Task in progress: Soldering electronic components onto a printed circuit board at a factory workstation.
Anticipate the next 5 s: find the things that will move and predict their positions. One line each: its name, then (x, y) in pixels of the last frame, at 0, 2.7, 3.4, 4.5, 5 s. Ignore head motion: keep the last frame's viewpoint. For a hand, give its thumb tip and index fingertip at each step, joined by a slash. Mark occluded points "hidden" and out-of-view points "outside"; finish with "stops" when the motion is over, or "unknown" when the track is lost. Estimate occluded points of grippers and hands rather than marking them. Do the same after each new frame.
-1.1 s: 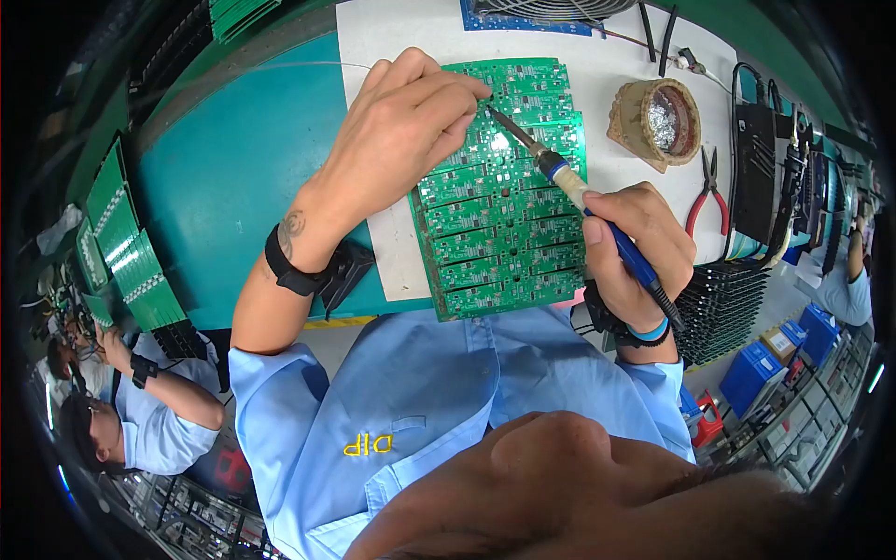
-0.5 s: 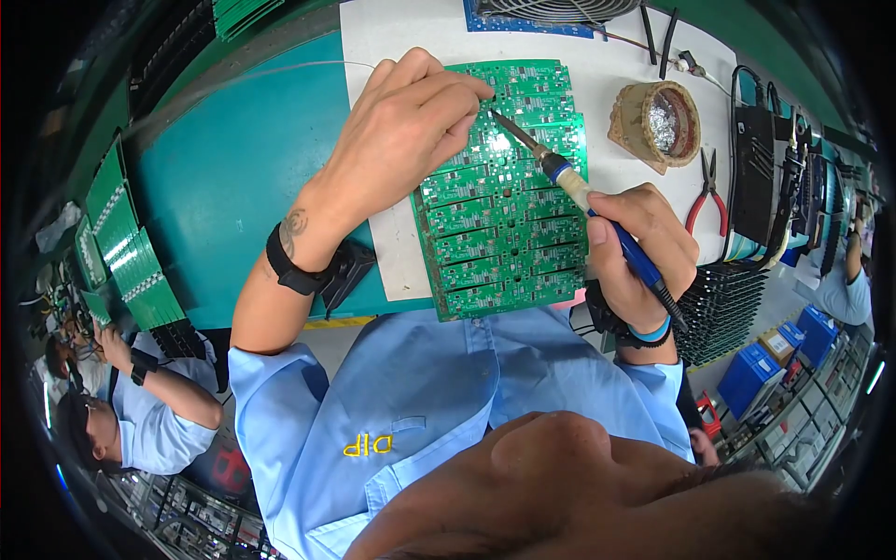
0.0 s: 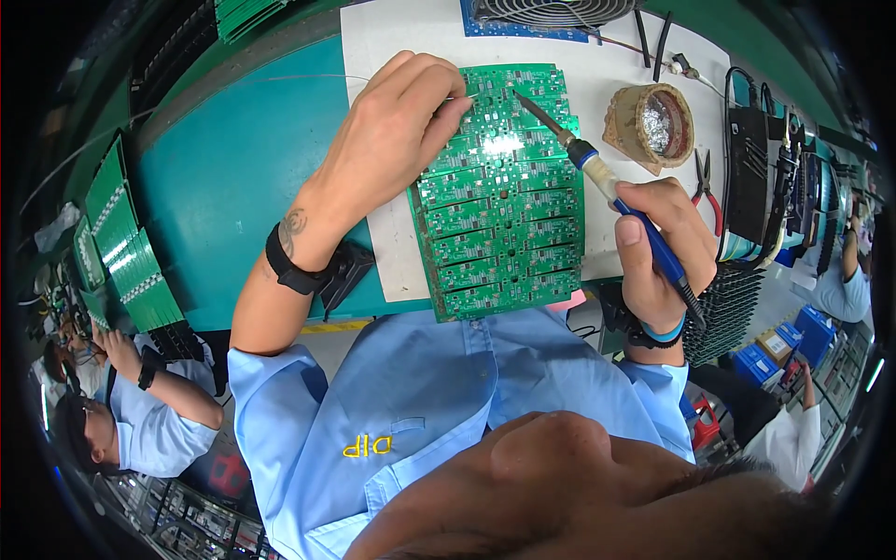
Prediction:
blue-handled soldering iron: (616, 195) (588, 177) (694, 235) (588, 162) (586, 161)
thin solder wire: (280, 78) (284, 44) (276, 13) (272, 66) (270, 66)
left hand: (458, 112)/(458, 98) (466, 107)/(469, 99) (463, 69)/(455, 58) (453, 98)/(463, 82) (454, 93)/(457, 85)
right hand: (622, 213)/(622, 187) (596, 209)/(593, 178) (671, 254)/(680, 229) (590, 191)/(592, 160) (591, 190)/(589, 159)

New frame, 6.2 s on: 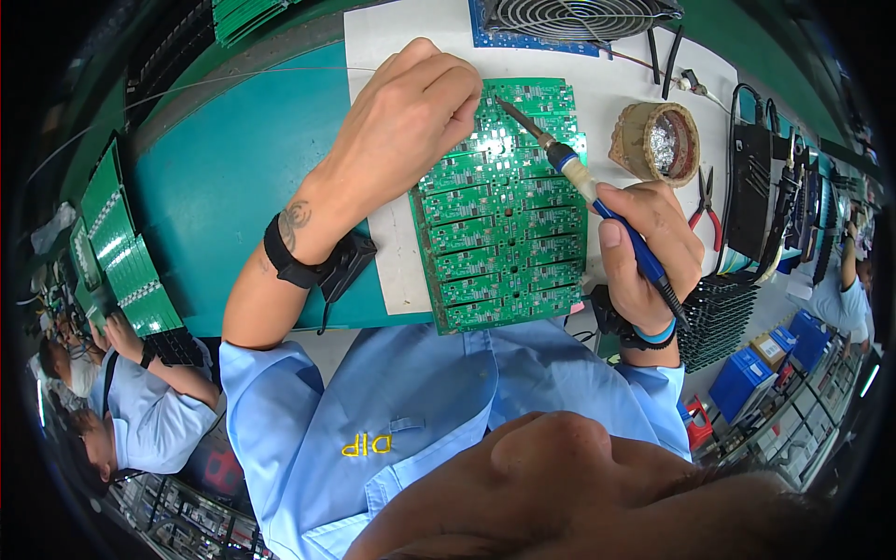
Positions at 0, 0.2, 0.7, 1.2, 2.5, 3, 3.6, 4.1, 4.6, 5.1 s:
blue-handled soldering iron: (596, 202) (606, 212) (674, 250) (689, 165) (678, 168) stops
thin solder wire: (266, 70) (267, 71) (181, 95) (111, 131) stops
green circuit board panel with white connectors: (505, 203) (505, 203) (505, 203) (505, 202) (506, 234) (500, 249) (490, 255) (472, 274) (470, 306) (481, 350)
left hand: (463, 108)/(470, 96) (461, 105)/(467, 93) (452, 90)/(457, 63) (470, 113)/(461, 75) (436, 167)/(416, 107) (398, 185)/(367, 121) (349, 167)/(318, 163) (332, 197)/(300, 223) (336, 225)/(296, 260) (331, 268)/(290, 303)
right hand: (600, 219)/(600, 189) (611, 232)/(615, 203) (673, 278)/(690, 251) (709, 233)/(700, 186) (582, 275)/(592, 238) (593, 292)/(602, 259) (615, 309)/(627, 316) (592, 315)/(598, 333) (590, 325)/(596, 344) (585, 337)/(593, 357)

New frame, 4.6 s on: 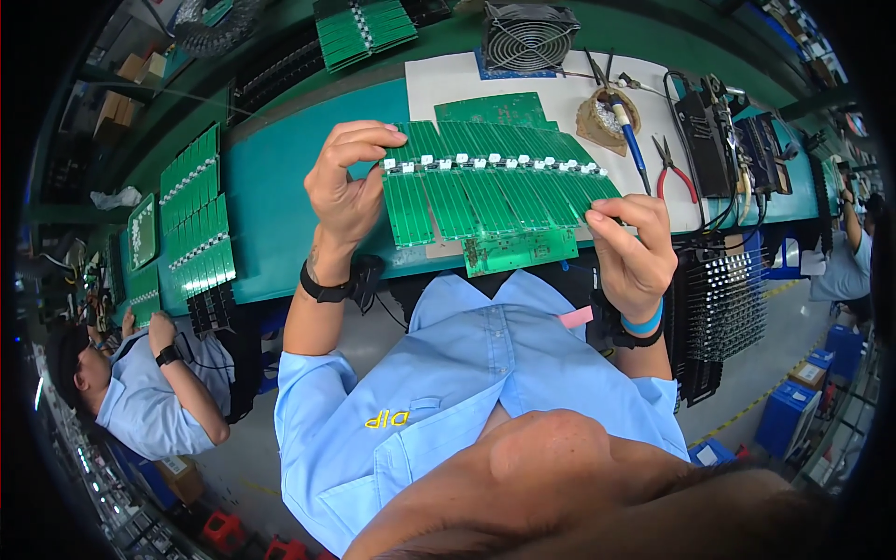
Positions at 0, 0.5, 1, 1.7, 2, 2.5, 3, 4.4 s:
green circuit board panel with white connectors: (490, 176) (504, 199) (567, 220) (596, 254) (688, 252) (738, 408) (685, 416) (707, 375)
left hand: (404, 150)/(380, 151) (399, 168)/(372, 170) (539, 304)/(549, 312) (576, 360)/(592, 358) (589, 279)/(624, 311) (476, 200)/(469, 166) (473, 200)/(468, 176) (475, 194)/(471, 181)
right hand: (589, 224)/(591, 212) (590, 238)/(595, 227) (591, 213)/(602, 194) (597, 228)/(613, 202) (652, 242)/(666, 236) (723, 453)/(723, 452) (694, 435)/(690, 440) (714, 390)/(717, 389)

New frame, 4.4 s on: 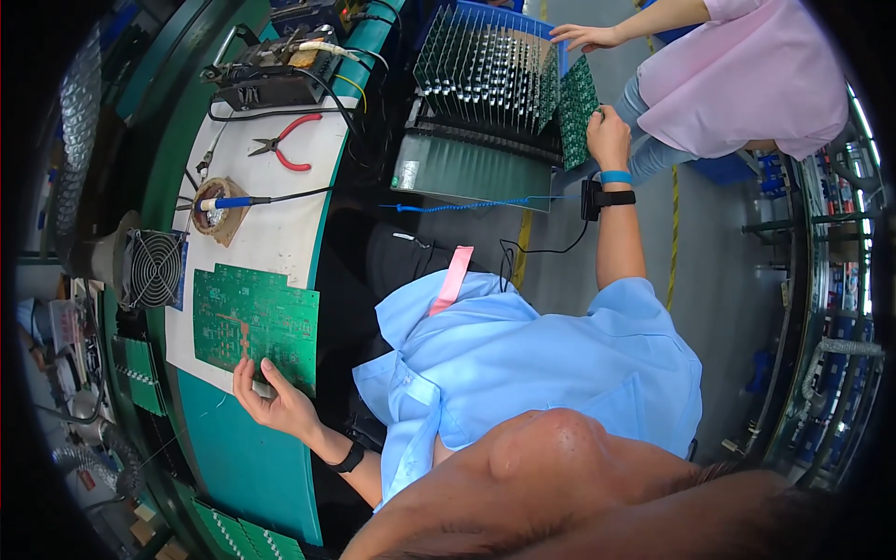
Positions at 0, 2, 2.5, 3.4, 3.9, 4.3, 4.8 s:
green circuit board panel with white connectors: (577, 112) (563, 86) (556, 87) hidden hidden hidden hidden
left hand: (260, 363)/(250, 361) (260, 362)/(250, 361) (265, 358)/(254, 356) (233, 458)/(221, 461) (162, 414)/(170, 412) (161, 400)/(173, 405) (161, 400)/(172, 409)
right hand: (594, 111)/(596, 106) (578, 83)/(581, 82) (566, 76)/(568, 81) (273, 254)/(252, 245) (274, 243)/(259, 234) (277, 249)/(263, 241) (277, 254)/(266, 246)

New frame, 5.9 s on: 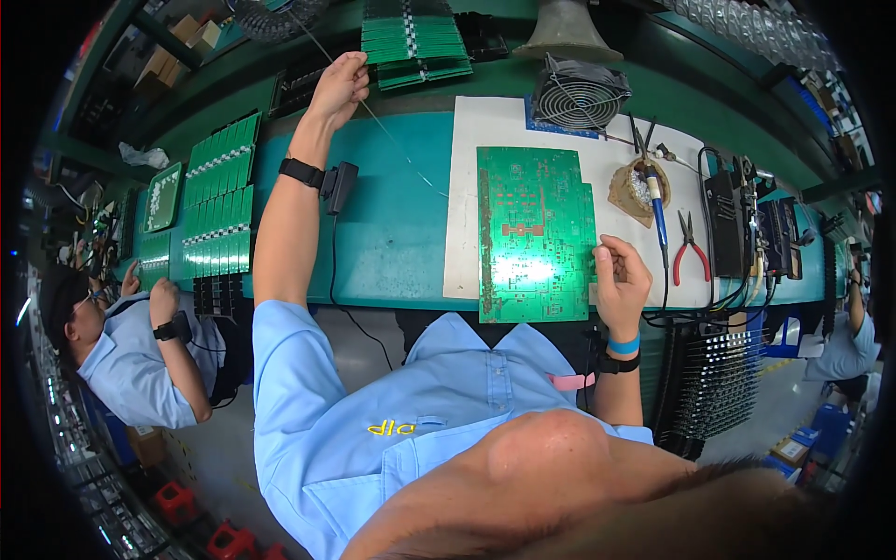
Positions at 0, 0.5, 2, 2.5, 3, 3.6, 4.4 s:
green circuit board panel with white connectors: (410, 25) (310, 66) (464, 257) (453, 271) (406, 282) (452, 268) (506, 252)
worn green backing board: (533, 234) (533, 234) (533, 234) (533, 234) (538, 227) (595, 205) (548, 221)
left hand: (362, 55)/(364, 60) (283, 106)/(288, 110) (378, 295)/(417, 292) (403, 247)/(488, 243) (370, 272)/(415, 273) (401, 241)/(464, 230) (451, 212)/(501, 218)
right hand: (599, 251)/(601, 238) (600, 247)/(600, 234) (545, 322)/(543, 280) (532, 340)/(527, 299) (526, 318)/(531, 278) (591, 300)/(597, 272) (560, 313)/(555, 294)

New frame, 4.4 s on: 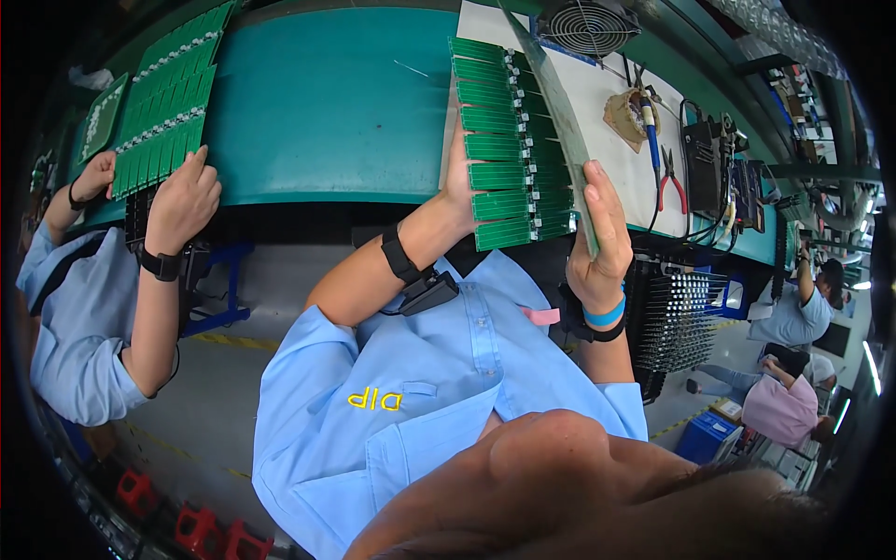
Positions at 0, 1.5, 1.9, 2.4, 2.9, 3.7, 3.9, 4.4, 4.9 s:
green circuit board panel with white connectors: (521, 143) hidden hidden hidden (564, 102) (557, 140) (535, 136) (533, 141) (532, 129)
worn green backing board: (557, 123) (538, 137) (519, 131) (520, 106) (621, 113) (544, 205) (529, 206) (515, 210) (521, 205)
left hand: (456, 103)/(521, 107) (439, 103)/(501, 97) (439, 100)/(490, 98) (432, 56)/(506, 64) (562, 76)/(518, 32) (557, 133)/(522, 80) (539, 130)/(512, 76) (536, 130)/(513, 74) (421, 80)/(437, 68)
right hand: (570, 211)/(578, 182) (515, 224)/(513, 190) (518, 213)/(511, 188) (505, 194)/(512, 151) (548, 154)/(565, 124) (540, 185)/(543, 157) (523, 208)/(508, 198) (515, 213)/(493, 224) (518, 211)/(489, 238)

